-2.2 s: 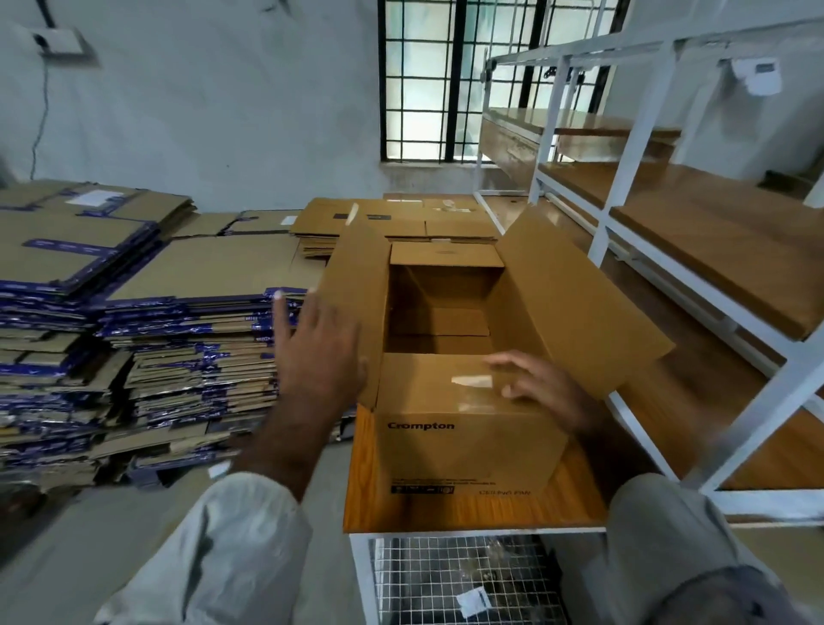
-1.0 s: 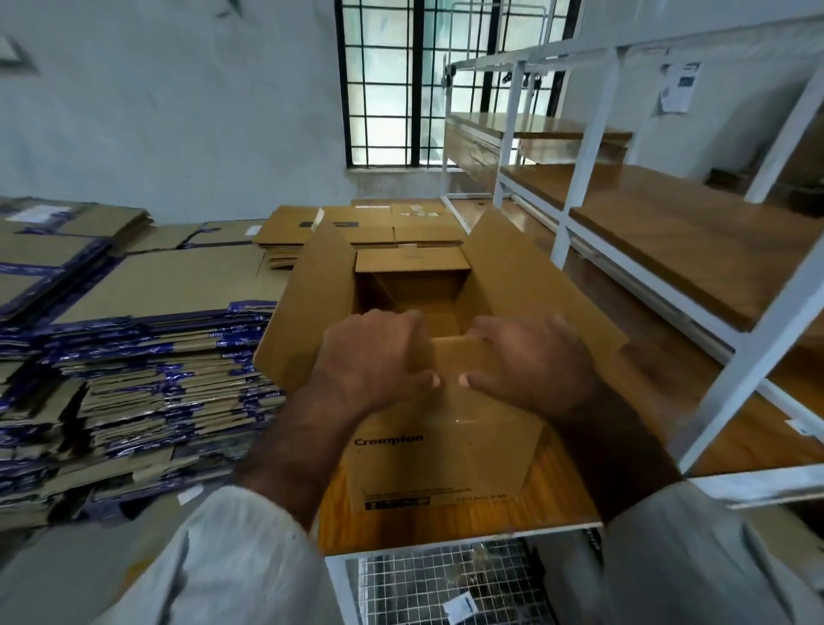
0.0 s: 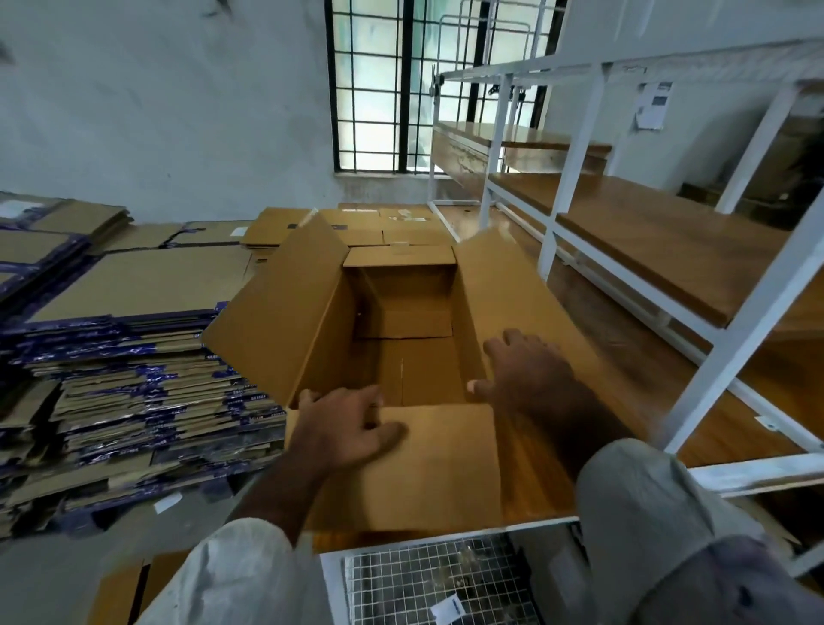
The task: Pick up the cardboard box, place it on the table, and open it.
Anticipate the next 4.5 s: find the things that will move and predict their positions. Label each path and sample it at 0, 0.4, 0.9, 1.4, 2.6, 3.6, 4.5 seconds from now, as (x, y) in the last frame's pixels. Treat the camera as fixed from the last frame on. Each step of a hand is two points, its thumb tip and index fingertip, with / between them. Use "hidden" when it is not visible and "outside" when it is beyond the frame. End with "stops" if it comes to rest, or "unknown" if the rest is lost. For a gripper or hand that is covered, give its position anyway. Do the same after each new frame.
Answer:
brown Crompton cardboard box: (402, 361) (347, 365) (335, 354) (360, 351) (366, 350) (340, 356) (402, 353)
left hand: (405, 419)/(379, 422) (316, 379)/(303, 393) (400, 359)/(374, 382) (339, 368)/(306, 393) (385, 343)/(364, 370) (269, 436)/(273, 421) (273, 304)/(213, 316)
right hand: (465, 382)/(485, 347) (403, 411)/(421, 388) (413, 344)/(405, 344) (403, 329)/(405, 310) (478, 297)/(484, 294) (394, 373)/(394, 364) (524, 316)/(543, 295)

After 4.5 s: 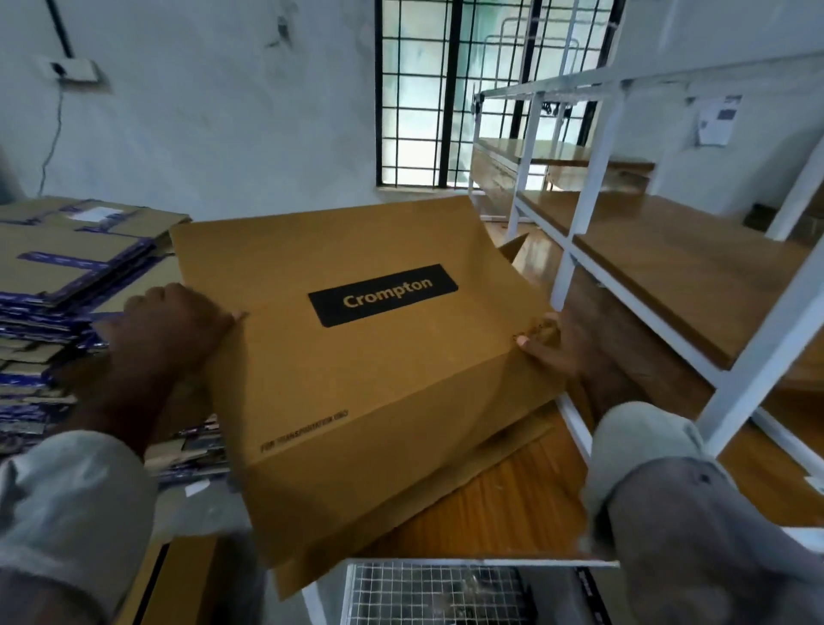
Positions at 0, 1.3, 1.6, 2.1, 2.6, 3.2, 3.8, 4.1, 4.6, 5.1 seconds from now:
brown Crompton cardboard box: (380, 367) (397, 361) (386, 362) (358, 371) (378, 371) (377, 393) (396, 400) (391, 392) (372, 388) (326, 381)
left hand: (251, 311)/(202, 319) (285, 328)/(273, 321) (357, 448)/(358, 355) (333, 382)/(332, 353) (346, 336)/(329, 333) (342, 340)/(300, 334) (346, 368)/(313, 350) (326, 403)/(305, 399) (274, 402)/(258, 391) (119, 413)/(119, 402)
right hand: (514, 339)/(542, 319) (520, 376)/(550, 351) (508, 391)/(552, 353) (379, 457)/(387, 447) (416, 422)/(452, 384) (529, 446)/(604, 450) (409, 407)/(410, 364) (383, 369)/(385, 351) (395, 363)/(396, 348) (401, 383)/(393, 358)

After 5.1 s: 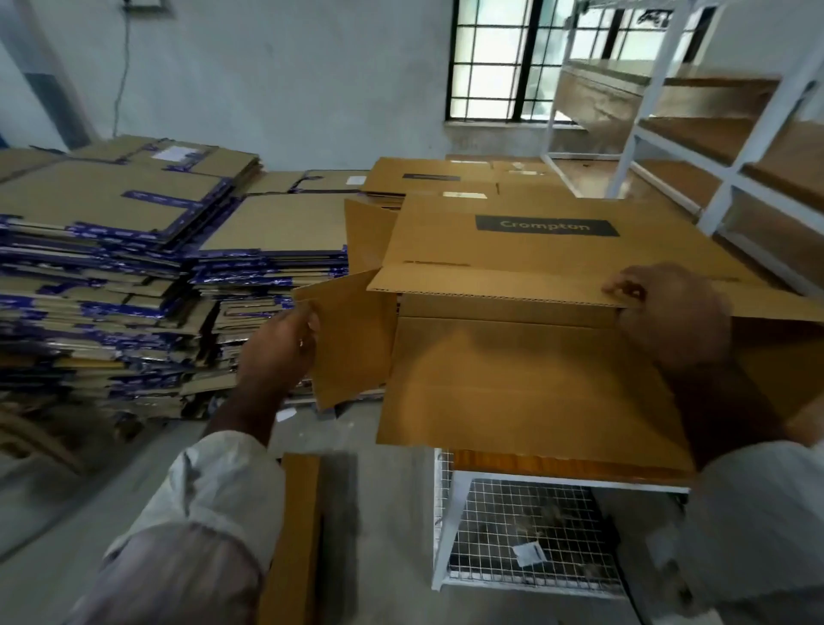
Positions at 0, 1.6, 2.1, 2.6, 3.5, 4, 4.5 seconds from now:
brown Crompton cardboard box: (528, 309) (464, 370) (462, 356) (433, 358) (534, 405) (446, 380) (369, 345)
left hand: (312, 336)/(311, 326) (376, 444)/(387, 399) unknown
right hand: (618, 312)/(604, 287) (467, 444)/(496, 401) (468, 433)/(497, 401) (506, 412)/(510, 391) (633, 530)/(627, 512) (428, 481)/(444, 459) (491, 355)/(492, 361)

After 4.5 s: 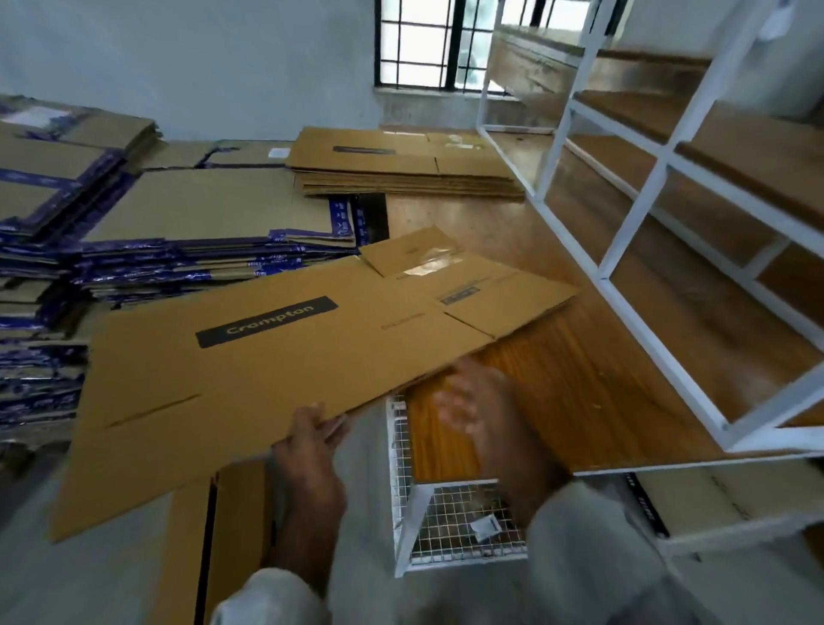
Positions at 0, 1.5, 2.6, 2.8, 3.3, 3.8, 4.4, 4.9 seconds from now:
brown Crompton cardboard box: (309, 354) (398, 100) (406, 150) stops
left hand: (316, 402)/(324, 405) (341, 101)/(342, 111) (379, 161)/(377, 157) (368, 155)/(362, 148) (335, 182)/(334, 168) (334, 244)/(336, 216) (168, 477)/(169, 431) outside
right hand: (451, 363)/(452, 368) (444, 132)/(446, 126) (394, 166)/(401, 165) (384, 160)/(390, 158) (361, 174)/(388, 162) (369, 237)/(410, 213) (211, 478)/(265, 414) (94, 618)/(150, 559)

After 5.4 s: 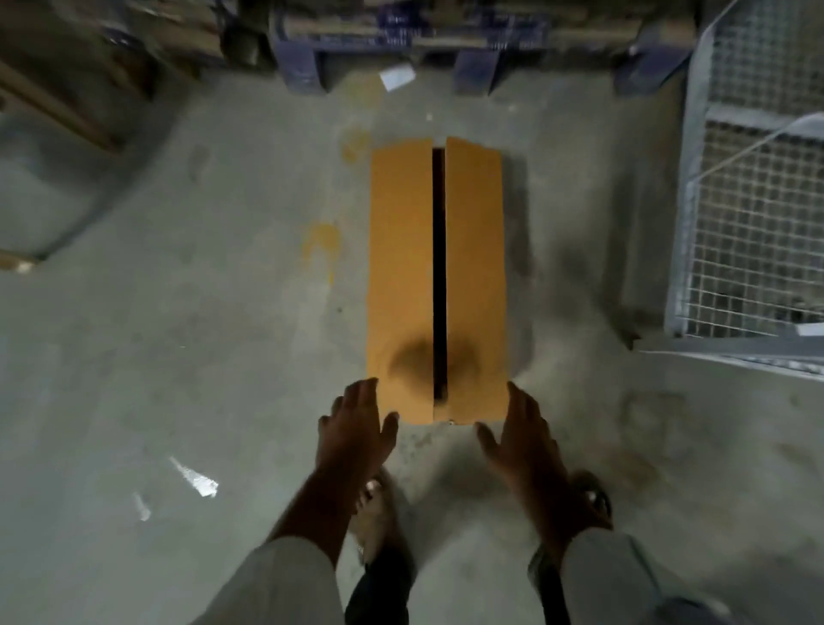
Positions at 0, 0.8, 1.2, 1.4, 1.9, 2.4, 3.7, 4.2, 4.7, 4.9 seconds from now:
brown Crompton cardboard box: (438, 283) (450, 286) (581, 251) outside hidden hidden hidden hidden hidden hidden
left hand: (396, 412)/(372, 376) (413, 376)/(373, 376) (552, 510)/(358, 464) unknown
right hand: (473, 421)/(513, 381) (497, 374)/(546, 371) outside unknown

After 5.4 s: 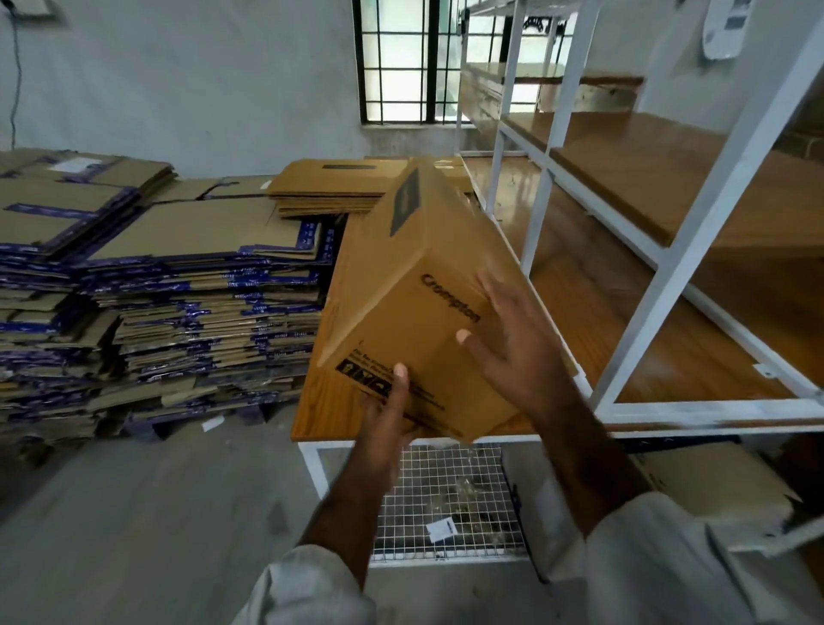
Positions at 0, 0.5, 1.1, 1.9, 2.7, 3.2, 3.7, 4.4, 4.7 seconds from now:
left hand: (405, 371)/(390, 357) (406, 416)/(424, 436) (412, 317)/(410, 313) (420, 318)/(411, 306) (423, 316)/(412, 309) (422, 311)/(410, 311) (422, 312)/(407, 307) (421, 315)/(405, 309) (434, 328)/(413, 305)
right hand: (460, 326)/(487, 265) (414, 368)/(406, 321) (439, 308)/(441, 304) (435, 296)/(434, 295) (442, 299)/(434, 292) (438, 298)/(436, 295) (433, 301)/(431, 300) (433, 295)/(438, 292) (435, 303)/(443, 287)

